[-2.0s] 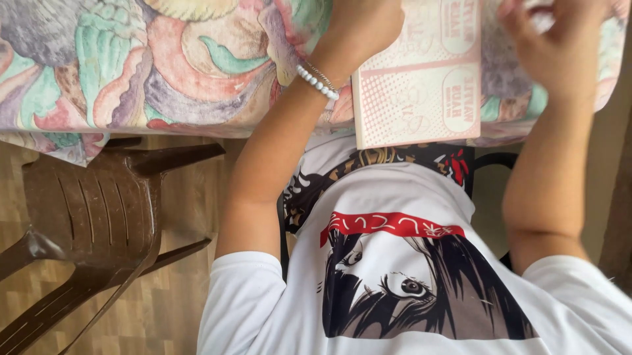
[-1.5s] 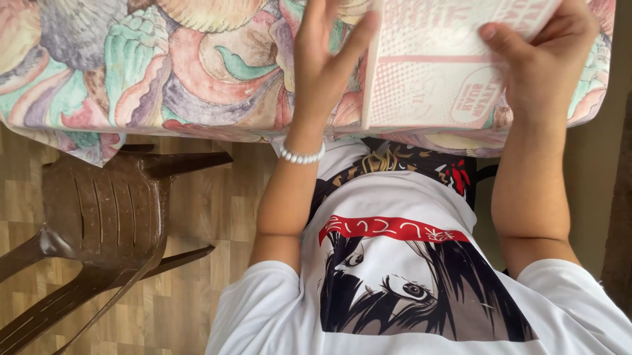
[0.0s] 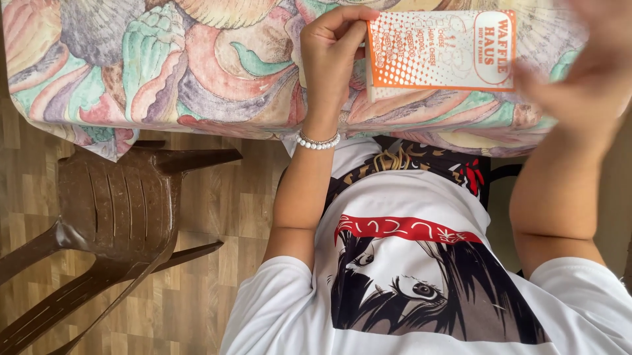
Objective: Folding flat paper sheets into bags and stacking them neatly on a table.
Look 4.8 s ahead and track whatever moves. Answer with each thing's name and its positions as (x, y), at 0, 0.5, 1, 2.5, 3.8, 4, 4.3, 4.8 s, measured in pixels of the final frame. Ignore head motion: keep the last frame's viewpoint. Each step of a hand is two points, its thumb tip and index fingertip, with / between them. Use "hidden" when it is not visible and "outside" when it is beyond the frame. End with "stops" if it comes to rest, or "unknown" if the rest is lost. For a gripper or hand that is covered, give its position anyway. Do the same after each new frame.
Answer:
orange-printed Waffle Haus paper bag sheet: (441, 51) (432, 39) (431, 32) (450, 89) (485, 44) (467, 40) (449, 35) (448, 39)
left hand: (360, 21)/(376, 19) (353, 22)/(361, 4) (352, 26)/(358, 0) (383, 90)/(377, 86) (419, 32)/(418, 28) (379, 12)/outside (390, 67)/(393, 52) (388, 74)/(390, 63)
right hand: (517, 57)/outside (384, 69)/(378, 66) (410, 62)/(401, 61) (459, 27)/(467, 36) unknown

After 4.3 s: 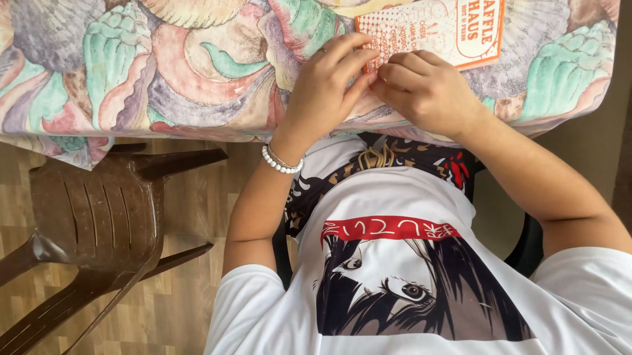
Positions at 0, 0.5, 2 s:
orange-printed Waffle Haus paper bag sheet: (430, 35) (429, 38) (423, 50)
left hand: (371, 68)/(374, 53) (370, 75)/(372, 63) (372, 81)/(378, 34)
right hand: (377, 83)/(379, 82) (402, 76)/(389, 78) (449, 50)/(467, 21)

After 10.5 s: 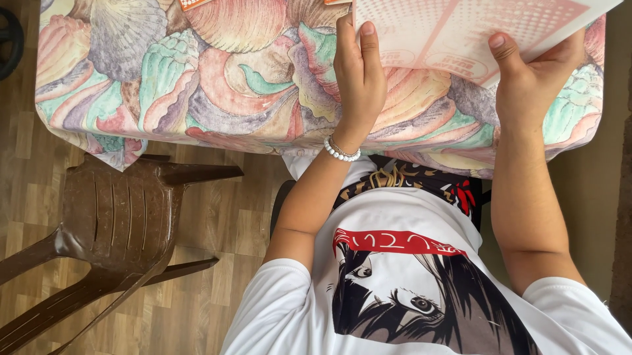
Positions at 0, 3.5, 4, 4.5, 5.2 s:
orange-printed Waffle Haus paper bag sheet: (449, 35) (428, 92) (424, 93) (422, 96) (421, 99)
left hand: (366, 28)/(370, 16) (369, 36)/(372, 26) (357, 44)/(363, 46) (361, 50)/(363, 52) (359, 49)/(364, 52)
right hand: (496, 32)/(539, 2) (423, 32)/(420, 33) (417, 34)/(413, 34) (410, 46)/(411, 39) (415, 51)/(399, 47)

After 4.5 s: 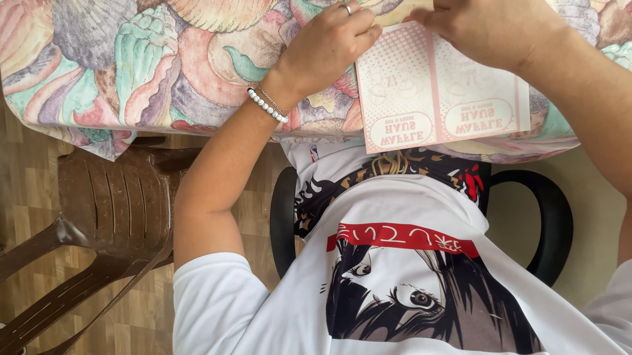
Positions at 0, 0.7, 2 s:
left hand: (369, 31)/(371, 34) (366, 32)/(372, 34) (328, 36)/(341, 29)
right hand: (425, 22)/(427, 13) (431, 30)/(413, 24) (441, 29)/(402, 26)

